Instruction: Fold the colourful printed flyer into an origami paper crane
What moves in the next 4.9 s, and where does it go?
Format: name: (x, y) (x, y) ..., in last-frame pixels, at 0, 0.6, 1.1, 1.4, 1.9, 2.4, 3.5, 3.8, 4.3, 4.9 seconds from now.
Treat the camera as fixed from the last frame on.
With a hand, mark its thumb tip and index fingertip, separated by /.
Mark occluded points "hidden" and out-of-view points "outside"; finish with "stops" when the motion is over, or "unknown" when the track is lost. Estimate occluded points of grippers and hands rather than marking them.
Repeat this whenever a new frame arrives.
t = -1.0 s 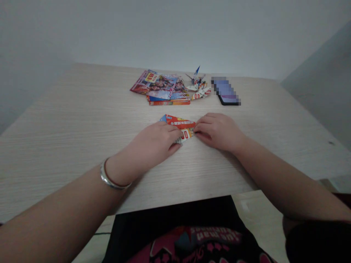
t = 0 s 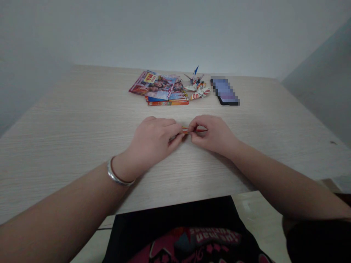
colourful printed origami flyer: (184, 131) (179, 128) (177, 128) (181, 129) (182, 123) (181, 124) (180, 132) stops
left hand: (184, 135)/(177, 138) (176, 130)/(170, 135) (171, 126)/(169, 129) (176, 128)/(175, 131) (172, 130)/(171, 132) (169, 131)/(167, 134) (171, 134)/(175, 126) (173, 136)/(173, 129) (173, 136)/(174, 128) (169, 127)/(178, 114)
right hand: (192, 134)/(190, 134) (207, 128)/(202, 126) (200, 125)/(198, 126) (191, 131)/(189, 132) (203, 129)/(200, 131) (211, 128)/(208, 130) (195, 132)/(193, 126) (185, 147)/(188, 125) (185, 146)/(184, 124) (197, 133)/(188, 125)

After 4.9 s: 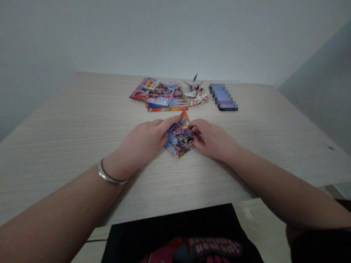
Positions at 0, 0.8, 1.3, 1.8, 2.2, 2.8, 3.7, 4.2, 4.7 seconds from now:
colourful printed origami flyer: (180, 137) (182, 137) (181, 138) (183, 135) (184, 139) (183, 130) (183, 128) (184, 119) (185, 124)
left hand: (167, 132)/(177, 119) (159, 134)/(162, 133) (163, 148)/(167, 132) (165, 139)/(161, 142) (161, 140)/(163, 141) (160, 140)/(156, 145) (159, 141)/(160, 144) (168, 136)/(168, 130) (169, 138)/(173, 136)
right hand: (195, 137)/(186, 129) (203, 133)/(199, 131) (206, 138)/(198, 134) (203, 138)/(198, 136) (208, 141)/(195, 137) (206, 137)/(207, 139) (208, 134)/(202, 128) (202, 129)/(200, 109) (206, 128)/(196, 128)

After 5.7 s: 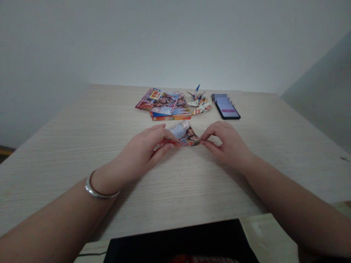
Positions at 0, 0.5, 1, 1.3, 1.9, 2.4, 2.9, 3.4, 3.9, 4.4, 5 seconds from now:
colourful printed origami flyer: (184, 135) (185, 140) (181, 138) (178, 137) (176, 141) (173, 140) (176, 148) (181, 136) (183, 139) (181, 142) (179, 143)
left hand: (172, 144)/(176, 144) (176, 152)/(173, 153) (174, 146)/(169, 147) (173, 141)/(173, 135) (177, 151)/(173, 146) (179, 150)/(176, 148) (178, 149)/(177, 142) (176, 151)/(177, 149) (178, 168)/(185, 154) (181, 170)/(186, 151) (184, 171)/(187, 150)
right hand: (201, 141)/(202, 141) (204, 144)/(198, 149) (198, 145)/(192, 140) (195, 148)/(188, 142) (193, 150)/(188, 147) (195, 146)/(189, 145) (193, 149)/(188, 149) (200, 142)/(193, 143) (203, 137)/(195, 138) (193, 138)/(195, 118) (191, 140)/(190, 125)

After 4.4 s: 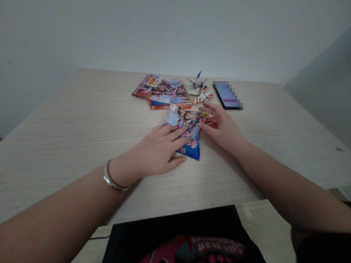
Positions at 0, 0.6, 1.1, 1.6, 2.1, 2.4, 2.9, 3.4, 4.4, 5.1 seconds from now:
left hand: (185, 159)/(190, 140) (188, 160)/(191, 139) (183, 156)/(195, 139) (182, 152)/(190, 142) (183, 158)/(191, 143) (183, 156)/(189, 142) (183, 149)/(182, 113) (186, 140)/(175, 141) (186, 138)/(180, 135) (188, 148)/(189, 147)
right hand: (198, 127)/(201, 105) (195, 128)/(194, 112) (194, 127)/(194, 117) (194, 127)/(193, 112) (196, 128)/(193, 120) (196, 125)/(193, 118) (193, 131)/(193, 123) (193, 134)/(196, 131) (192, 133)/(190, 124) (192, 130)/(196, 130)

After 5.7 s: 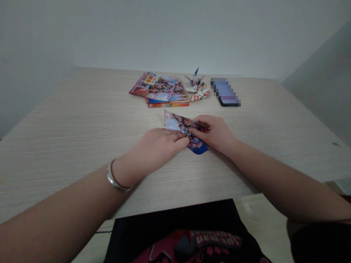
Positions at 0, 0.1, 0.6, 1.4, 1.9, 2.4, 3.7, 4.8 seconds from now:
colourful printed origami flyer: (188, 131) (188, 129) (186, 124) (183, 125) (187, 121) (189, 122) (189, 131) (187, 129)
left hand: (180, 143)/(181, 145) (180, 142)/(180, 144) (179, 133)/(170, 136) (178, 127)/(175, 107) (185, 132)/(184, 110) (182, 127)/(183, 128) (182, 133)/(184, 130) (184, 133)/(180, 136)
right hand: (189, 130)/(189, 130) (189, 130)/(191, 129) (192, 133)/(189, 124) (190, 133)/(185, 127) (198, 124)/(189, 118) (196, 126)/(191, 121) (194, 130)/(194, 130) (191, 133)/(191, 135)

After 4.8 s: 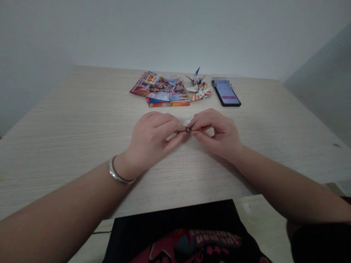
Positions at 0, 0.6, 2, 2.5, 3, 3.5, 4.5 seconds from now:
colourful printed origami flyer: (188, 127) (187, 123) (188, 120) (188, 120) (190, 117) (186, 112) (187, 132)
left hand: (185, 132)/(181, 135) (185, 131)/(178, 137) (187, 131)/(178, 137) (188, 131)/(178, 138) (182, 132)/(180, 132) (181, 130)/(180, 109) (178, 148)/(185, 143)
right hand: (192, 132)/(192, 133) (191, 130)/(189, 133) (199, 126)/(197, 124) (199, 126)/(197, 126) (202, 114)/(200, 103) (206, 114)/(204, 104) (199, 146)/(195, 136)

